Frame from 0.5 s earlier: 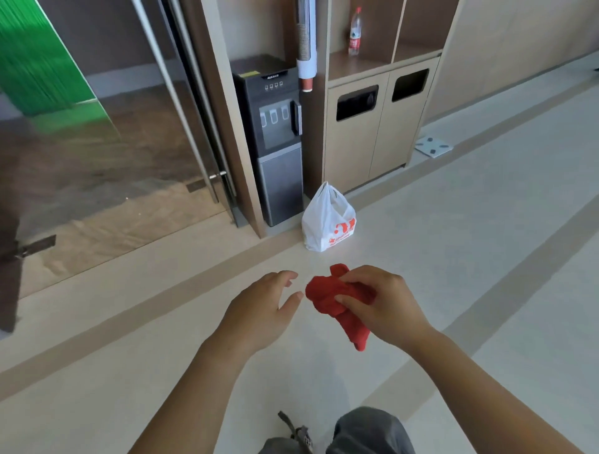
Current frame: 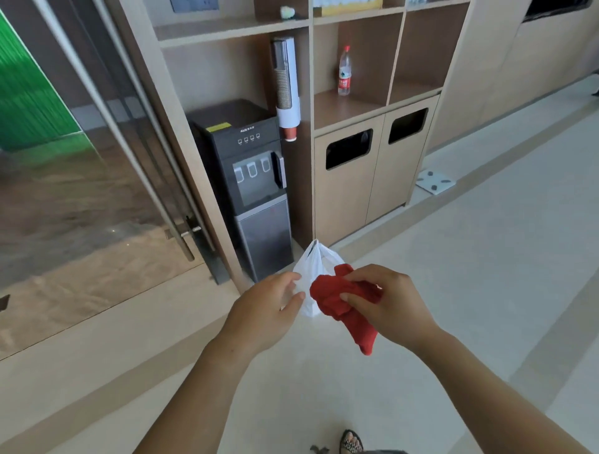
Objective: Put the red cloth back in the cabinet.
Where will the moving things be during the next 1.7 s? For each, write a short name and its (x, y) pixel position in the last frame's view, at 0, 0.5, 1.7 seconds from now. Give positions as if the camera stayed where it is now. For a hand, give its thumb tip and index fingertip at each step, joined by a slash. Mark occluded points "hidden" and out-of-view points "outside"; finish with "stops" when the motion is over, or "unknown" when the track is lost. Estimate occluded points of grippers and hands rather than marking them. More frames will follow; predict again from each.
red cloth: (342, 303) (325, 187) (340, 86)
left hand: (302, 288)/(303, 269) (301, 185)/(300, 180) (337, 90)/(330, 89)
right hand: (342, 297)/(342, 285) (324, 182)/(323, 176) (342, 83)/(338, 78)

